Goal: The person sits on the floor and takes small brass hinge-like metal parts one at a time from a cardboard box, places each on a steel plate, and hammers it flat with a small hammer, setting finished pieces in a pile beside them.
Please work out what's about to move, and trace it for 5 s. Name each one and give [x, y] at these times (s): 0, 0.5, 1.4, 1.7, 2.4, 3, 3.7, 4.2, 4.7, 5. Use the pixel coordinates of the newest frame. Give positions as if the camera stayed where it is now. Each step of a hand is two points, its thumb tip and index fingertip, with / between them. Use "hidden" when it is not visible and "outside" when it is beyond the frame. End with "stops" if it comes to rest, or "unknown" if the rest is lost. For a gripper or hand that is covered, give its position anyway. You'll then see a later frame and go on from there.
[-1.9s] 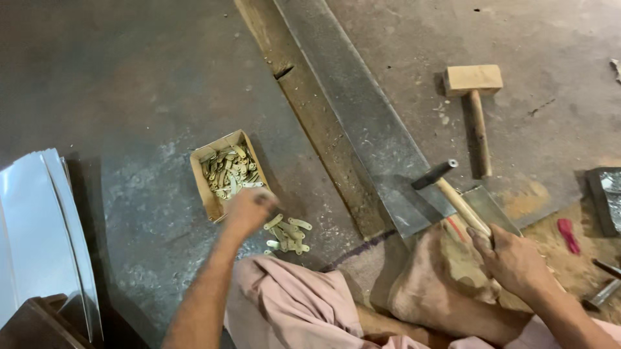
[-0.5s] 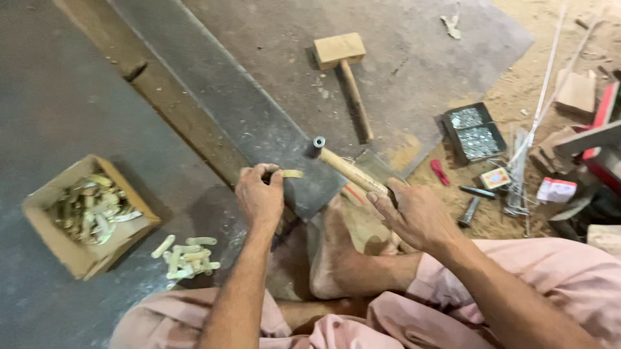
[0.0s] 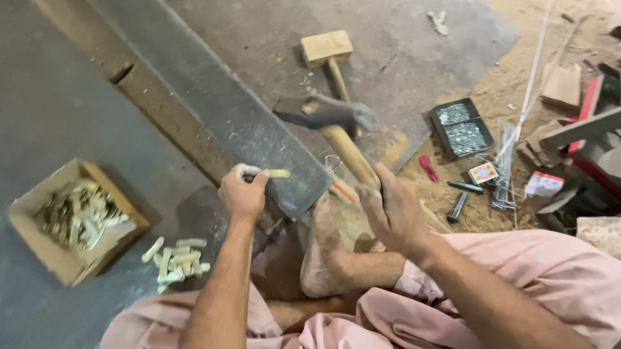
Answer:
small steel hammer with wooden handle: [347, 153] [332, 182] [327, 179] [365, 160] [399, 111] [338, 173] [341, 184] [337, 186] [334, 179] [357, 159]
small curved brass plate: [277, 174] [275, 173] [277, 172] [278, 171] [250, 200] hidden hidden hidden hidden hidden
small curved brass plate: hidden hidden hidden hidden hidden hidden hidden hidden [151, 187] [273, 170]
left hand: [266, 172]/[258, 173] [266, 172]/[258, 171] [268, 172]/[258, 173] [268, 171]/[258, 173] [241, 196]/[230, 189] [70, 235]/[56, 235] [84, 230]/[69, 217] [81, 224]/[66, 208] [141, 183]/[137, 171] [263, 166]/[256, 164]
right hand: [357, 192]/[364, 184] [354, 202]/[367, 198] [346, 195]/[360, 193] [357, 187]/[363, 187] [373, 145]/[373, 157] [359, 204]/[375, 199] [362, 212]/[375, 206] [359, 215]/[371, 206] [349, 206]/[358, 199] [369, 188]/[380, 179]

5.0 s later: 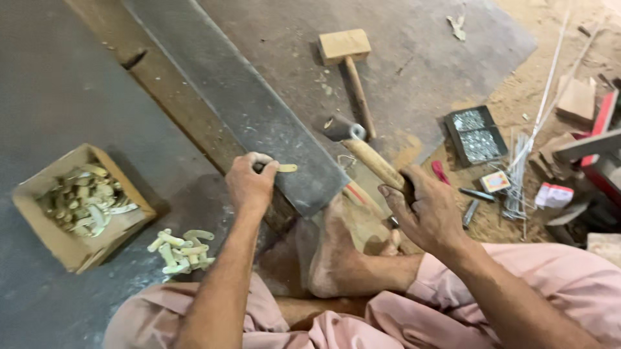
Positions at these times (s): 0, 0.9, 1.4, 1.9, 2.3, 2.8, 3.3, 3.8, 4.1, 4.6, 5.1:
small steel hammer with wooden handle: [374, 162] [360, 192] [358, 180] [381, 192] [383, 193] [346, 180] [428, 133] [354, 156] [356, 177] [352, 168] [357, 140]
left hand: [274, 163]/[267, 160] [275, 164]/[267, 166] [291, 167]/[288, 160] [284, 170]/[272, 174] [284, 169]/[272, 174] [281, 172]/[265, 173] [108, 209]/[107, 207] [86, 201]/[95, 187] [84, 191]/[84, 184] [276, 161]/[272, 156] [284, 161]/[276, 162]
right hand: [385, 193]/[396, 185] [350, 195]/[361, 184] [373, 203]/[389, 202] [372, 199]/[380, 187] [370, 201]/[379, 197] [368, 208]/[380, 204] [394, 161]/[396, 168] [364, 189]/[373, 191] [375, 207]/[389, 203] [373, 194]/[384, 197] [369, 178]/[379, 180]

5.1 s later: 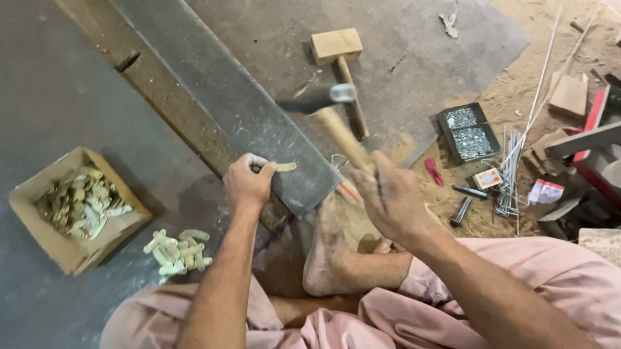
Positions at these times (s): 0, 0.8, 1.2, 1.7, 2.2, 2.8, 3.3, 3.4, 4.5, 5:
small steel hammer with wooden handle: [345, 141] [361, 142] [344, 173] [355, 172] [345, 167] [465, 95] [333, 165] [341, 171] [370, 163] [371, 187]
small curved brass plate: [283, 167] [283, 167] [285, 169] [288, 173] [287, 174] [222, 219] hidden hidden hidden hidden
left hand: [274, 162]/[266, 163] [273, 164]/[265, 165] [285, 168]/[280, 159] [281, 167]/[274, 167] [280, 170]/[268, 174] [214, 208]/[211, 200] [94, 190]/[80, 196] [102, 185]/[83, 193] [278, 165]/[269, 161] [278, 165]/[269, 162]
right hand: [358, 179]/[369, 181] [364, 183]/[372, 184] [364, 198]/[382, 198] [375, 196]/[387, 198] [364, 197]/[376, 191] [420, 107]/[402, 121] [353, 187]/[368, 190] [357, 196]/[374, 198] [379, 194]/[383, 186] [359, 193]/[366, 183]

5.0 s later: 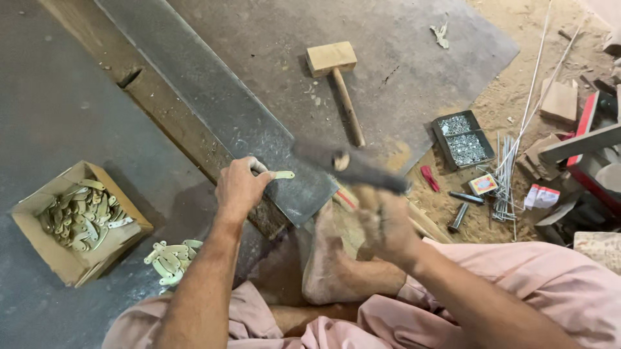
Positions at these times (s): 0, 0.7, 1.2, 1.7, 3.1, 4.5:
small steel hammer with wooden handle: [364, 195] [352, 187] [350, 191] [365, 196] [338, 187] [314, 189]
small curved brass plate: [281, 174] [282, 189] [282, 201] [284, 181] hidden hidden
left hand: [274, 175]/[265, 172] [301, 210]/[286, 175] [280, 195]/[283, 182] [277, 182]/[259, 183] [121, 217]/[117, 213] [253, 197]/[263, 178]
right hand: [352, 201]/[359, 191] [368, 210]/[386, 206] [366, 214]/[382, 211] [361, 206]/[362, 188] [353, 211]/[368, 206] [341, 206]/[353, 200]

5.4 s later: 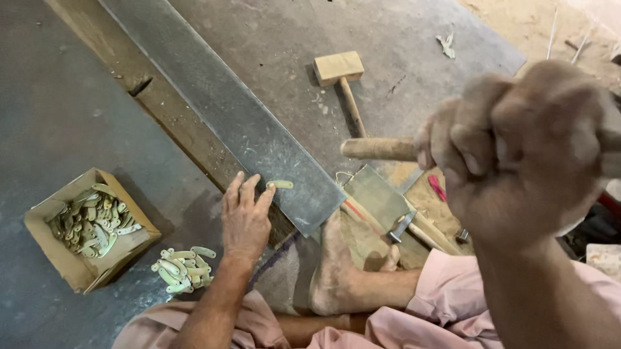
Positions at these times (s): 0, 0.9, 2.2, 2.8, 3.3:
small steel hammer with wooden handle: [563, 152] [352, 146] [350, 245] [346, 242] [353, 215]
small curved brass plate: [280, 184] [270, 181] [282, 197] stops
left hand: [260, 204]/[271, 187] [249, 206]/[261, 185] [275, 206]/[277, 192] [283, 187]/[280, 173] [273, 185]/[247, 182]
right hand: [498, 119]/[462, 153] [344, 180]/[349, 191] [361, 264]/[372, 285] [356, 259]/[361, 274] [351, 231]/[365, 219]

